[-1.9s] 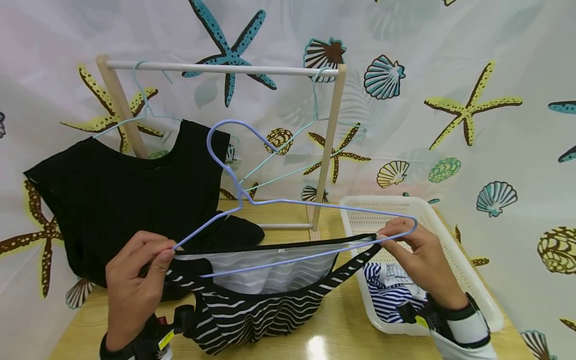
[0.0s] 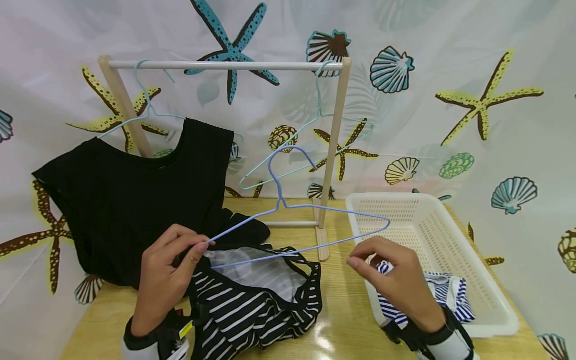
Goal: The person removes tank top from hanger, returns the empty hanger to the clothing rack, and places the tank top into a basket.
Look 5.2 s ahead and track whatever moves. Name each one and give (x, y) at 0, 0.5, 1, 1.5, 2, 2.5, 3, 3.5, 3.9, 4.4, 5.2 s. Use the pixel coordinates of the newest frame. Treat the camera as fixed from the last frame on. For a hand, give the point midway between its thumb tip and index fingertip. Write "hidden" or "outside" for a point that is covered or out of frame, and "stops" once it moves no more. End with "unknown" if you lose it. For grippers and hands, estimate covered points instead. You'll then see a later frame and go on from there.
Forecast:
blue wire hanger: (282, 201) (303, 221) (313, 214) (320, 213) (320, 216) (326, 212) (328, 208) (325, 211) (328, 207) (329, 208) (345, 214)
left hand: (215, 242) (228, 246) (226, 244) (224, 243) (222, 245) (226, 246) (224, 248) (222, 244) (222, 244) (219, 249) (219, 255)
right hand: (349, 253) (357, 234) (368, 237) (376, 236) (377, 236) (383, 233) (383, 232) (379, 232) (384, 230) (385, 233) (401, 239)

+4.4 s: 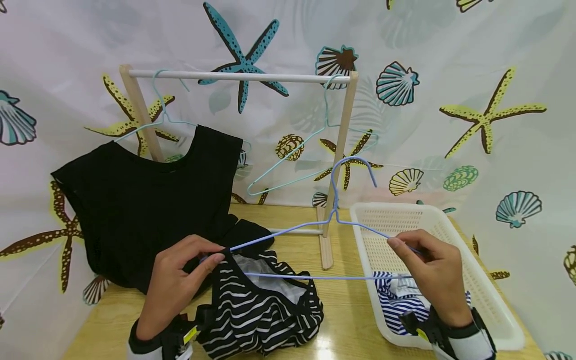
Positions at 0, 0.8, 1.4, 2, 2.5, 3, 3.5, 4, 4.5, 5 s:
blue wire hanger: (336, 214) (351, 221) (367, 221) (390, 212) (391, 213) (383, 215) (377, 217) (371, 219) (366, 218) (361, 220)
black and white striped tank top: (265, 307) (271, 308) (272, 310) (273, 315) (276, 312) (279, 307) (278, 306) (278, 306) (285, 313) (300, 328)
left hand: (227, 252) (227, 258) (219, 260) (223, 259) (250, 263) (279, 291) (288, 316) (288, 317) (295, 327) (310, 349)
right hand: (390, 240) (406, 247) (421, 252) (436, 251) (437, 252) (430, 253) (424, 254) (419, 252) (412, 253) (410, 253)

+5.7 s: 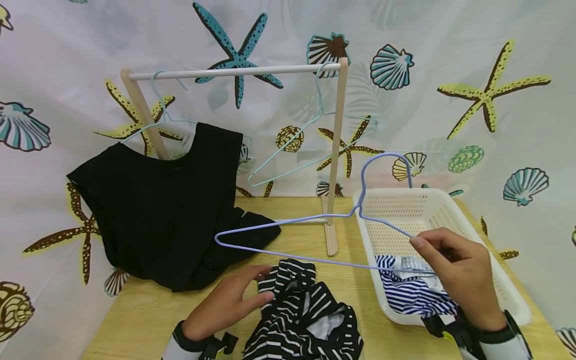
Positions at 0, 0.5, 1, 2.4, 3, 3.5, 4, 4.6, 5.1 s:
blue wire hanger: (358, 209) (356, 212) (322, 229) (314, 231) (287, 215) (239, 173) (183, 128) (152, 113) (174, 112)
left hand: (276, 272) (228, 235) (242, 252) (244, 258) (217, 252) (175, 232) (135, 210) (116, 203) (136, 192)
right hand: (410, 239) (408, 244) (385, 248) (376, 248) (383, 230) (380, 201) (355, 173) (343, 165) (336, 160)

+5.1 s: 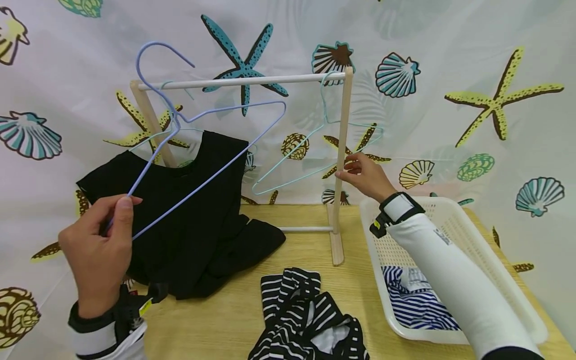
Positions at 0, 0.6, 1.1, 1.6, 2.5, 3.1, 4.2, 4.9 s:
blue wire hanger: (179, 120) (206, 120) (231, 120) (247, 118) (269, 119) (284, 113) (271, 123) (272, 120)
left hand: (141, 198) (167, 185) (191, 176) (208, 167) (229, 163) (242, 156) (236, 165) (224, 163)

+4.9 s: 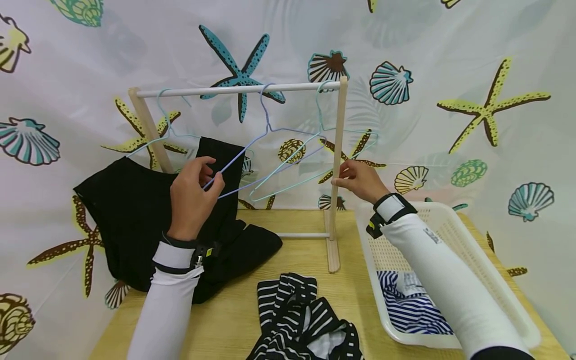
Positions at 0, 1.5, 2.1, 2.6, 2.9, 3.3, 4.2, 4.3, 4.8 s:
left hand: (221, 169) (258, 207) (267, 210) (279, 215) (284, 218) (288, 226) (300, 252) (301, 254) (304, 265)
right hand: (334, 179) (339, 182) (338, 180) (344, 182) (360, 187) (383, 199) (437, 225) (441, 227) (452, 240)

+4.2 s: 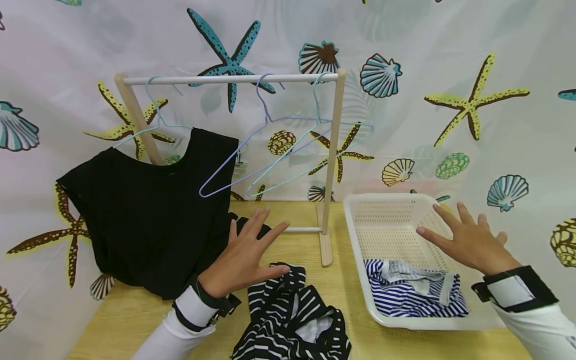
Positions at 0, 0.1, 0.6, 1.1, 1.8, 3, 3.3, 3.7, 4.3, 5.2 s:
black and white striped tank top: (291, 318) (291, 318) (291, 318) (291, 318) (291, 318) (291, 323) (291, 323) (294, 326) (299, 332) (292, 316)
left hand: (290, 242) (291, 244) (293, 255) (297, 267) (309, 315) (304, 322) (305, 325) (305, 331) (303, 337) (301, 301)
right hand: (422, 216) (425, 218) (435, 230) (440, 235) (440, 240) (459, 251) (463, 252) stops

